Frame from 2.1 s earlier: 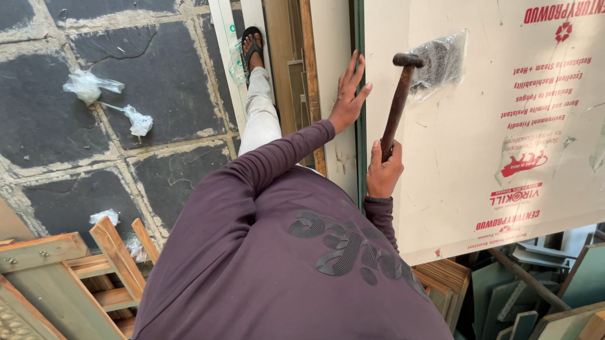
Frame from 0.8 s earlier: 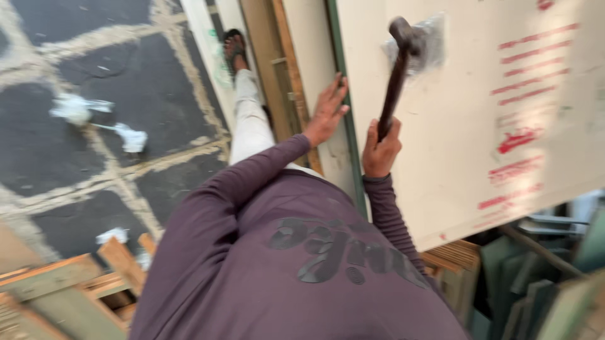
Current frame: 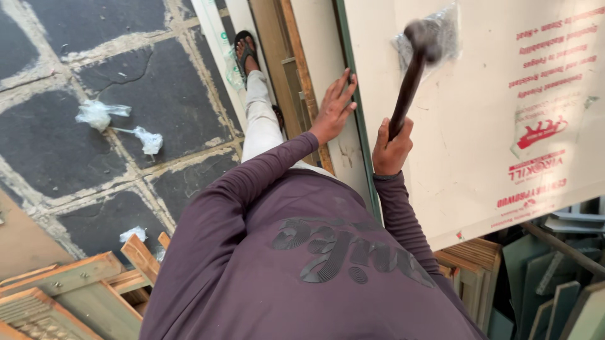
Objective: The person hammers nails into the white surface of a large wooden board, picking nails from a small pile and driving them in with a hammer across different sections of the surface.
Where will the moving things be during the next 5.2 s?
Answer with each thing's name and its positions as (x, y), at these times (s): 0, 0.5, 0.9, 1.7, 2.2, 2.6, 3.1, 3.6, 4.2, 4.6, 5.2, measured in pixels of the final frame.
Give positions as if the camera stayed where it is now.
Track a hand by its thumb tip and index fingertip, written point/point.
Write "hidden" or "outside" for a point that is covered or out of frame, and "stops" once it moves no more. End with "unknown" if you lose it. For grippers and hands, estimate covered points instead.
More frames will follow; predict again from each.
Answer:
ball-peen hammer with wooden handle: (409, 79) (371, 85) (377, 84) (384, 80) (443, 150) (448, 173) (460, 170) (440, 98) (424, 89) (452, 92) (447, 94)
clear plastic bag of nails: (437, 36) (437, 36) (437, 36) (437, 36) (437, 36) (438, 29) (496, 52) (488, 54) stops
left hand: (354, 103)/(354, 75) (355, 106)/(357, 78) (353, 107)/(355, 79) (355, 106)/(358, 78) (404, 96)/(430, 51) (420, 64)/(447, 34) (479, 86)/(499, 51) (374, 92)/(357, 60) (364, 92)/(354, 62) stops
right hand: (384, 121)/(389, 120) (377, 119)/(382, 123) (382, 127)/(391, 122) (388, 122)/(393, 126) (419, 179)/(418, 188) (420, 196)/(415, 201) (432, 188)/(425, 196) (427, 129)/(426, 135) (428, 126)/(441, 106) (435, 133)/(447, 112) (429, 135)/(443, 118)

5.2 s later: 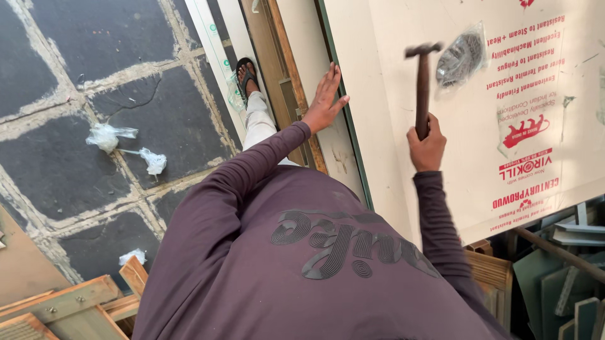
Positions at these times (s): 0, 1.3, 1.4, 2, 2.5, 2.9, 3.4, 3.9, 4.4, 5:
ball-peen hammer with wooden handle: (423, 91) (397, 73) (425, 74) (405, 100) (424, 140) (451, 157) (461, 159) stops
left hand: (347, 97)/(338, 68) (353, 127)/(344, 96) (352, 127)/(344, 96) (345, 86)/(327, 60) (351, 91)/(337, 64) (391, 95)/(391, 88) (451, 81)/(449, 85) (457, 84)/(456, 84) (452, 76)/(450, 79) (509, 90)/(512, 93)
right hand: (410, 130)/(421, 113) (381, 121)/(387, 121) (393, 117)/(396, 123) (391, 139)/(395, 143) (411, 169)/(415, 175) (445, 184)/(449, 186) (457, 182)/(468, 188) stops

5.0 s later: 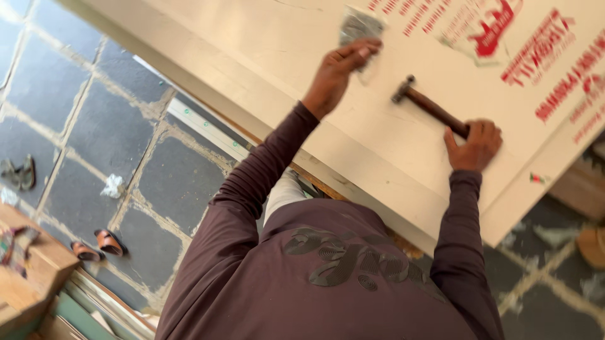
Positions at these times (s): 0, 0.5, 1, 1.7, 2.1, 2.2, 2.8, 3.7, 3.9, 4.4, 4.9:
ball-peen hammer with wooden handle: (434, 110) (429, 115) (432, 113) (441, 113) (437, 112) (435, 109) (431, 120) (370, 170) (370, 169) (375, 165) (370, 169)
left hand: (363, 57)/(373, 53) (283, 125)/(281, 116) (287, 167)/(287, 166) (337, 144)/(333, 143) (346, 142)/(343, 141) stops
right hand: (449, 133)/(465, 131) (445, 138)/(462, 137) (454, 137)/(463, 136) (462, 139)/(471, 133) (456, 140)/(467, 133) (455, 140)/(468, 134) (444, 142)/(462, 139) (374, 202)/(382, 199) (375, 201)/(383, 196) (378, 199)/(385, 192) (378, 199)/(385, 190)

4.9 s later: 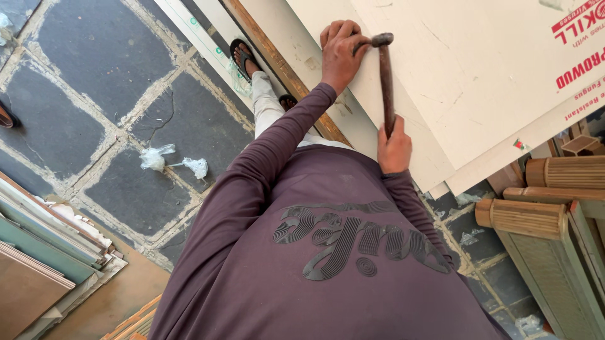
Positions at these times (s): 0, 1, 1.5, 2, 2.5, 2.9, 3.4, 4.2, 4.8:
ball-peen hammer with wooden handle: (387, 85) (418, 71) (395, 80) (388, 82) (388, 90) (394, 93) (395, 77) (398, 79) (434, 61)
left hand: (369, 45)/(365, 43) (333, 78)/(353, 33) stops
right hand: (384, 122)/(395, 114) (396, 119)/(402, 115) (390, 120)/(398, 117) (389, 118)/(399, 114) (390, 127)/(398, 125) (423, 109)/(427, 91) (417, 100)/(424, 83) (393, 118)/(401, 120) (419, 118)/(419, 124)

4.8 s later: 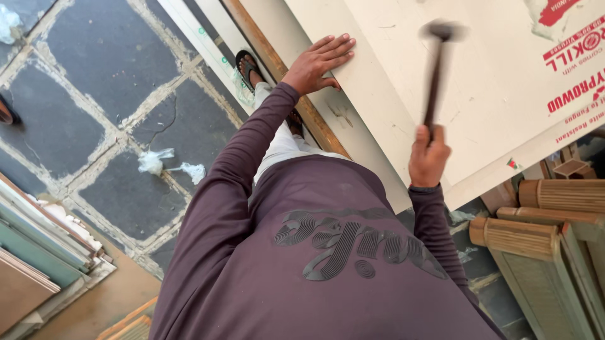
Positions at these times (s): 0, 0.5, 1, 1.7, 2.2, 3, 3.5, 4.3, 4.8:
ball-peen hammer with wooden handle: (435, 80) (407, 97) (468, 102) (481, 109) (482, 104) (485, 102) (485, 102) (487, 103) (484, 117)
left hand: (339, 90)/(358, 51) (337, 80)/(356, 50) (337, 68)/(353, 50) (369, 134)/(406, 106) (372, 140)/(405, 108) (373, 140)/(405, 107) (374, 140)/(405, 108) (361, 157)/(389, 124) (252, 205)/(240, 195)
right hand: (419, 133)/(419, 140) (405, 132)/(405, 146) (458, 129)/(453, 140) (476, 140)/(497, 130) (494, 119)/(498, 134) (504, 117)/(501, 135) (504, 120)/(502, 137) (506, 123)/(502, 139) (483, 139)/(500, 143)

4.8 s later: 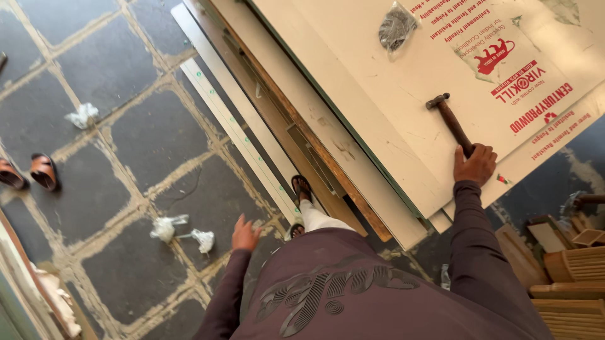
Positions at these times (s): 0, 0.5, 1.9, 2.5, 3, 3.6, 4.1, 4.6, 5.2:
ball-peen hammer with wooden handle: (454, 125) (453, 128) (436, 132) (422, 138) (446, 122) (458, 112) stops
clear plastic bag of nails: (397, 28) (397, 28) (397, 28) (397, 28) (397, 28) (397, 28) (407, 20) (408, 19) (424, 15)
left hand: (264, 225)/(254, 216) (272, 236)/(267, 236) (369, 142)/(360, 139) (368, 146)/(361, 141) (364, 137)/(351, 134) (390, 66)/(386, 67) (399, 41)/(395, 39) (402, 34)/(401, 32) (410, 38)/(411, 33)
right hand: (459, 141)/(474, 145) (461, 147)/(476, 148) (450, 151)/(457, 141) (437, 161)/(440, 139) (446, 149)/(454, 135) (461, 123)/(474, 118) stops

